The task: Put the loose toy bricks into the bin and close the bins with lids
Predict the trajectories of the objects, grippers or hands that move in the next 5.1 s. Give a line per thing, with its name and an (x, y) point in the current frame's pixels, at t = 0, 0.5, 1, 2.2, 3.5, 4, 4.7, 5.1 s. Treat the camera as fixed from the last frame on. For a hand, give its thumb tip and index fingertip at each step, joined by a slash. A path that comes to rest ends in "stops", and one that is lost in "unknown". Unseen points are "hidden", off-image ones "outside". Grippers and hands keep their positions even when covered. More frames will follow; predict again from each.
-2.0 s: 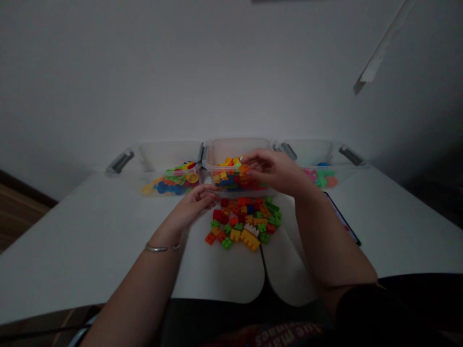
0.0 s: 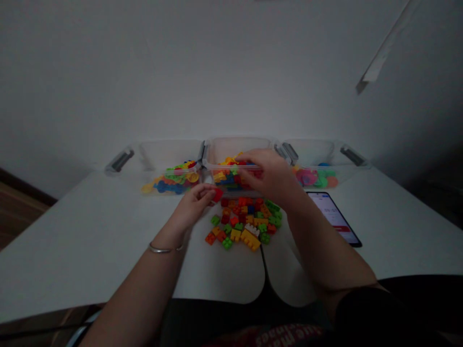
red brick: (218, 195) (221, 201) (225, 203) (262, 158) hidden hidden hidden hidden
small green brick: (215, 221) (215, 221) (215, 221) (211, 223) (217, 192) (218, 191) (226, 180) (257, 154)
left hand: (220, 191)/(217, 191) (224, 198)/(220, 182) (224, 205)/(223, 179) (216, 218)/(216, 216) (220, 193)/(211, 188) (218, 191)/(214, 183) (221, 205)/(221, 187) (214, 236)/(222, 210)
right hand: (238, 169)/(234, 163) (220, 206)/(215, 201) (221, 214)/(214, 209) (264, 158)/(258, 157) (232, 180)/(225, 175) (224, 195)/(213, 186) (226, 185)/(217, 177) (259, 159)/(251, 149)

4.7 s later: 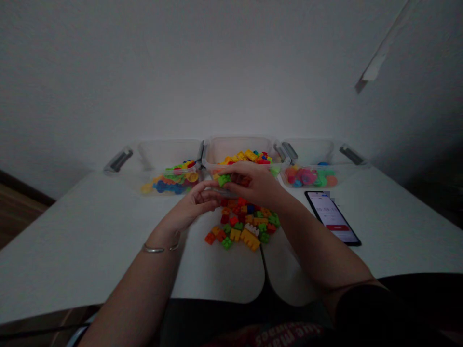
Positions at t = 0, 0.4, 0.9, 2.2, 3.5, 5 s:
small green brick: (224, 180) (256, 154) hidden hidden hidden hidden
small orange brick: (210, 237) (210, 237) (205, 235) (211, 197) (219, 194) hidden
small yellow brick: (221, 235) (221, 235) (221, 235) (221, 235) (221, 235) (213, 227)
left hand: (219, 205)/(220, 187) (213, 236)/(221, 210) (212, 242)/(218, 207) (217, 201)/(212, 188) (218, 202)/(223, 191) (215, 232)/(220, 225)
right hand: (224, 185)/(216, 178) (257, 159)/(250, 149) (261, 156)/(252, 158) (240, 166)/(233, 168) (221, 198)/(214, 193) (257, 156)/(257, 165)

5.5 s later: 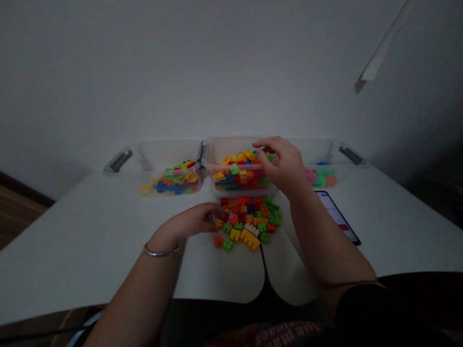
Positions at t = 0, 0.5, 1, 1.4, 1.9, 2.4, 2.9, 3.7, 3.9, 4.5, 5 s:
small yellow brick: (219, 224) (221, 203) (222, 195) (223, 191) (253, 154) hidden hidden hidden hidden hidden hidden
small orange brick: (218, 241) (218, 241) (218, 241) (218, 241) (219, 241) (214, 215) (213, 212) (216, 194) (219, 191) (224, 192) (231, 186)
left hand: (221, 231)/(223, 220) (223, 205)/(221, 199) (222, 193)/(219, 185) (222, 196)/(221, 187) (222, 252)/(226, 226) (219, 221)/(217, 219) (219, 219)/(216, 213) (222, 199)/(216, 195) (223, 195)/(217, 186) (224, 198)/(221, 181) (223, 200)/(222, 183)
right hand: (259, 152)/(252, 149) (231, 178)/(225, 176) (224, 198)/(215, 192) (225, 196)/(217, 192) (253, 158)/(246, 152) (260, 155)/(252, 157) (245, 162)/(248, 167) (249, 159)/(240, 151) (240, 169)/(230, 164) (222, 200)/(210, 198) (225, 193)/(217, 188)

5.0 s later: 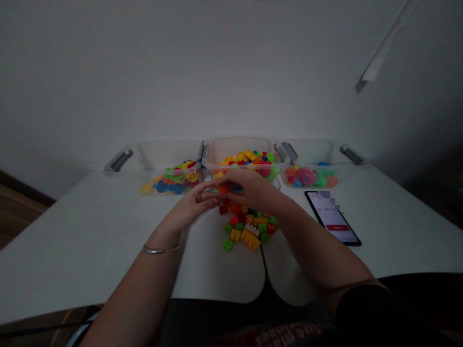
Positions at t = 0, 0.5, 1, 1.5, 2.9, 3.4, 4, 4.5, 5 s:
small orange brick: (224, 190) (252, 157) hidden hidden hidden hidden hidden hidden hidden
small red brick: (223, 209) (223, 209) (219, 209) (218, 202) (225, 201) (230, 184) hidden hidden hidden
small green brick: (228, 227) (228, 227) (228, 227) (228, 227) (228, 227) (228, 227) (228, 227) (224, 223) (222, 216)
left hand: (220, 202)/(220, 185) (217, 208)/(223, 202) (220, 212)/(228, 204) (221, 208)/(222, 199) (225, 209)/(224, 183) (228, 214)/(232, 200) (223, 230)/(230, 223) (223, 225)/(226, 222) (223, 222)/(223, 218)
right hand: (223, 194)/(215, 189) (254, 159)/(248, 157) (244, 162)/(244, 155) (241, 163)/(245, 163) (226, 210)/(215, 208) (229, 190)/(224, 187) (261, 154)/(255, 153) (249, 160)/(250, 161) (248, 160)/(246, 156)

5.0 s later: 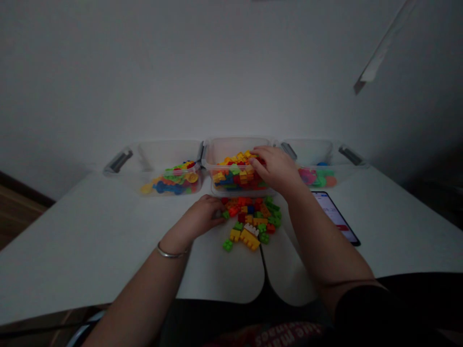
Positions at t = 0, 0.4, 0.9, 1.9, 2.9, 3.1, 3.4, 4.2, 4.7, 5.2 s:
small green brick: (226, 214) (224, 195) (225, 193) (246, 163) (256, 160) (257, 160) (260, 159) hidden hidden hidden
small yellow brick: hidden hidden hidden hidden (225, 209) (224, 208) (221, 204) (223, 190) (226, 193) (238, 169)
left hand: (226, 221)/(225, 217) (227, 199)/(220, 192) (225, 194)/(227, 185) (223, 207)/(230, 204) (224, 212)/(229, 207) (224, 209)/(230, 203) (223, 209)/(225, 202) (224, 189)/(223, 184) (225, 191)/(226, 184) (223, 201)/(227, 193)
right hand: (250, 159)/(248, 156) (239, 171)/(230, 165) (225, 199)/(214, 191) (247, 169)/(240, 161) (251, 159)/(251, 162) (251, 159)/(253, 162) (252, 159)/(252, 155) (224, 196)/(217, 189) (225, 197)/(220, 192) (239, 173)/(229, 167)

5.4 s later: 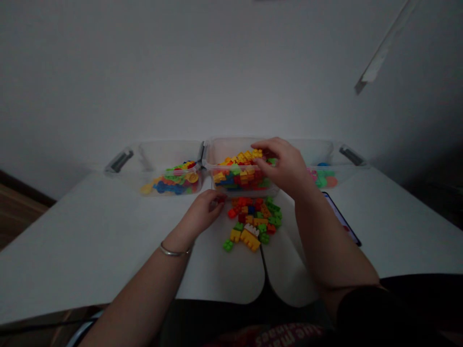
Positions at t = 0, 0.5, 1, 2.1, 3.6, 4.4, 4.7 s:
small red brick: hidden (219, 203) (219, 203) (226, 194) (260, 151) hidden hidden
left hand: (222, 203)/(227, 200) (218, 208)/(223, 201) (215, 208)/(222, 203) (227, 196)/(223, 184) (220, 202)/(228, 195) (230, 216)/(236, 212) (229, 216)/(234, 213)
right hand: (258, 158)/(249, 149) (268, 155)/(263, 154) (267, 153)/(267, 160) (234, 185)/(223, 175) (262, 151)/(251, 150) (253, 158)/(250, 158) (252, 158)/(253, 161)

